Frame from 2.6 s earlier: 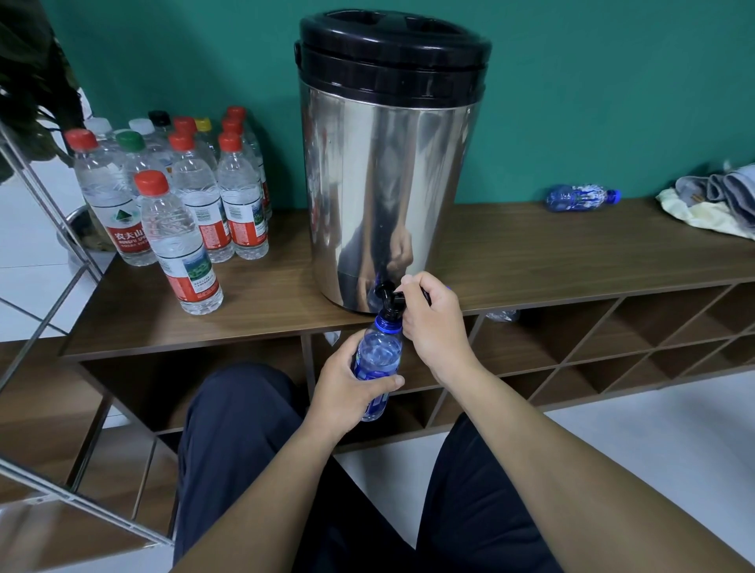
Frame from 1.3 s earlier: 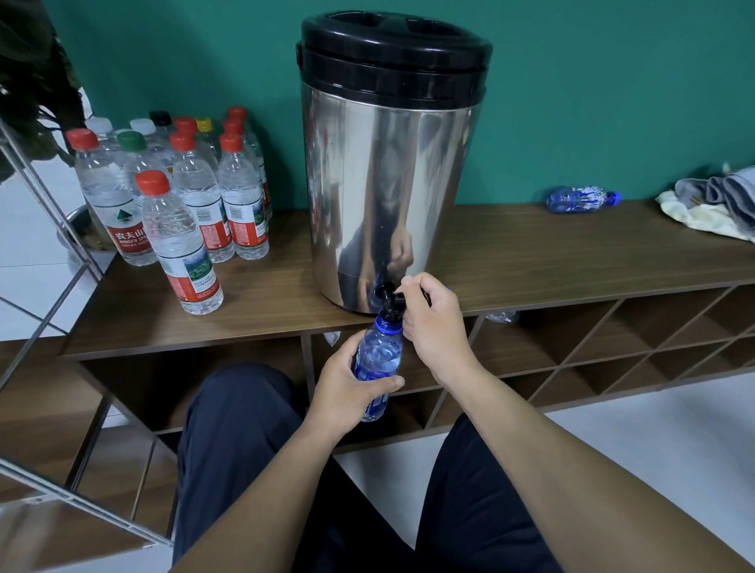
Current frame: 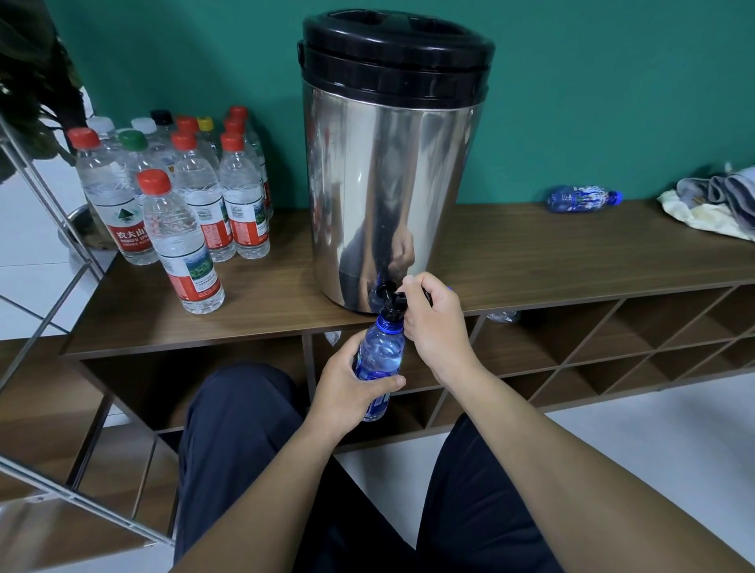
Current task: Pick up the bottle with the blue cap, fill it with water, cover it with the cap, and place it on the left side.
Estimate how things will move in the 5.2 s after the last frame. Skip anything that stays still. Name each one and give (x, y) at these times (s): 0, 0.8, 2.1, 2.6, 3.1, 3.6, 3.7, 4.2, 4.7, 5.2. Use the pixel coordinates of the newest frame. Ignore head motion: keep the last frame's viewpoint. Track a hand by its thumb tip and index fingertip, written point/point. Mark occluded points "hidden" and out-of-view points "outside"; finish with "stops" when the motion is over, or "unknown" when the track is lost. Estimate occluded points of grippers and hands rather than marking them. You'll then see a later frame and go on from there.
blue-tinted plastic bottle: (377, 366) (378, 367) (380, 366) (380, 367) (380, 366) (381, 366) (381, 366) (387, 369) (395, 374) (410, 382)
blue bottle cap: hidden hidden hidden hidden hidden hidden hidden (445, 293) (442, 296) (429, 327)
black dispenser tap lever: (414, 293) (414, 292) (414, 293) (415, 292) (415, 289) (401, 282) stops
left hand: (408, 381)/(385, 331) (407, 380)/(387, 331) (408, 381)/(387, 333) (407, 381)/(386, 333) (406, 381)/(385, 333) (408, 379)/(386, 334) (407, 381)/(386, 336) (414, 387)/(390, 346) (419, 396)/(398, 354) (433, 405)/(414, 358)
right hand: (407, 280)/(406, 304) (406, 279)/(407, 305) (406, 279)/(399, 299) (407, 276)/(399, 299) (407, 274)/(406, 303) (384, 279)/(391, 276) (385, 284)/(395, 284) (450, 307)/(453, 292) (441, 304)/(439, 284) (428, 333)/(426, 326)

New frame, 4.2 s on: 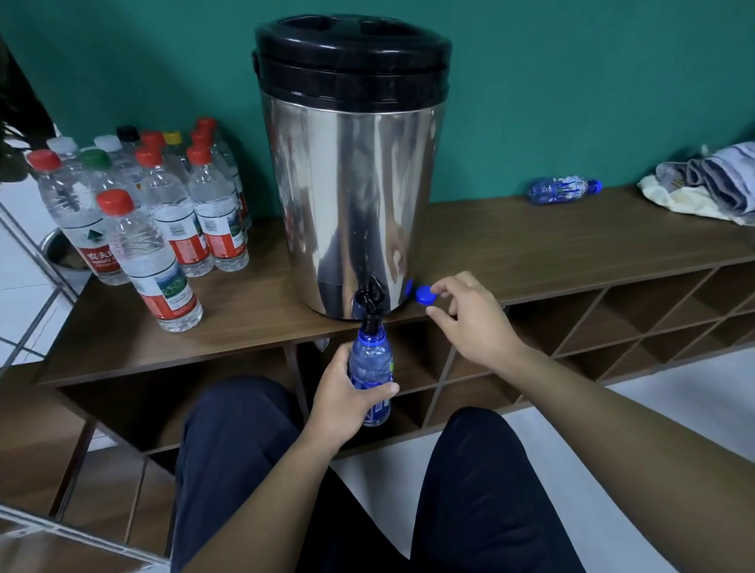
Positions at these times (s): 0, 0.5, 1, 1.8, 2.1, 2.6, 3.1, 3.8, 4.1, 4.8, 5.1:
blue-tinted plastic bottle: (372, 375) (380, 379) (394, 387) (369, 381) (336, 362) (263, 316) (236, 286) (224, 278) (202, 269) (134, 258) (139, 260)
blue bottle cap: (426, 294) (425, 296) (409, 331) (378, 327) (334, 302) (248, 256) (211, 225) (202, 220) (177, 210) (97, 199) (102, 199)
red-capped water bottle: (152, 263) (152, 263) (152, 263) (152, 263) (152, 263) (152, 263) (152, 263) (152, 263) (145, 263) (73, 255) (75, 257)
left hand: (399, 391)/(374, 351) (405, 400)/(382, 359) (419, 408)/(398, 362) (398, 403)/(373, 344) (368, 382)/(340, 322) (297, 333)/(260, 272) (271, 292)/(238, 254) (225, 306)/(191, 263) (170, 297)/(126, 274) (111, 279)/(65, 251) (111, 301)/(66, 286)
right hand: (431, 308)/(433, 293) (424, 305)/(422, 285) (408, 337)/(406, 329) (376, 337)/(383, 327) (307, 306)/(375, 302) (237, 273)/(262, 263) (210, 229)/(222, 238) (203, 273)/(237, 266) (181, 263)/(207, 257) (104, 258)/(148, 246) (137, 287)/(171, 258)

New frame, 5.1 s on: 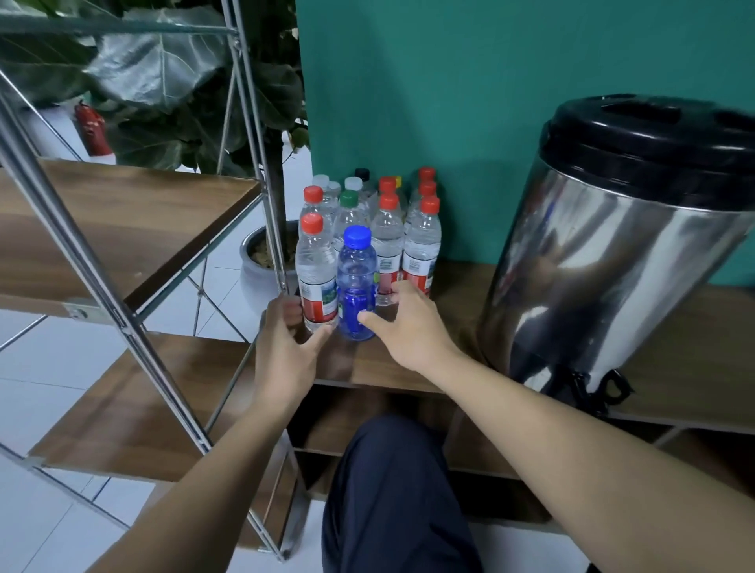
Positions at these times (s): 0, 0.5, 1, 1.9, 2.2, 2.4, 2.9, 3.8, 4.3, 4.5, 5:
clear bottle with blue patterned label: outside outside outside outside outside outside outside (691, 386) (616, 412) (615, 428) (616, 474)
blue bottle cap: outside outside outside outside outside outside outside outside outside (754, 340) (735, 390)
left hand: (338, 322)/(310, 302) (575, 324)/(576, 314) outside outside outside outside outside outside/(753, 338) (703, 427)/(658, 367) (704, 438)/(664, 387) (700, 488)/(666, 441)
right hand: (360, 315)/(385, 293) (659, 296)/(646, 303) outside outside outside outside outside outside (744, 313)/(734, 340) (754, 335)/(697, 326) outside/(700, 364)

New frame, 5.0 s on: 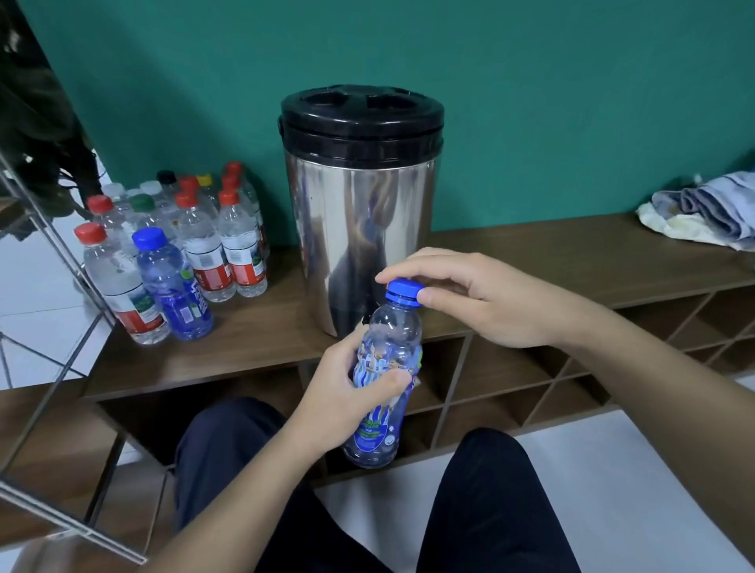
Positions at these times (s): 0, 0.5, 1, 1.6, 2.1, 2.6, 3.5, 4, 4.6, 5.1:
clear bottle with blue patterned label: (385, 379) (395, 406) (372, 401) (373, 396) (370, 393) stops
blue bottle cap: (405, 292) (427, 325) (425, 324) (412, 324) hidden hidden hidden hidden hidden hidden
black dispenser tap lever: hidden (379, 319) (379, 319) (378, 316) (394, 310) (393, 310) (397, 318) stops
left hand: (406, 367)/(402, 344) (414, 417)/(414, 388) (394, 422)/(382, 382) (396, 408)/(377, 374) (394, 406)/(376, 368) (392, 399)/(374, 360) stops
right hand: (423, 290)/(387, 279) (433, 334)/(411, 321) (422, 332)/(426, 317) (380, 304)/(383, 310) (389, 302)/(380, 311) (387, 308)/(380, 324) (387, 312)/(385, 329) stops

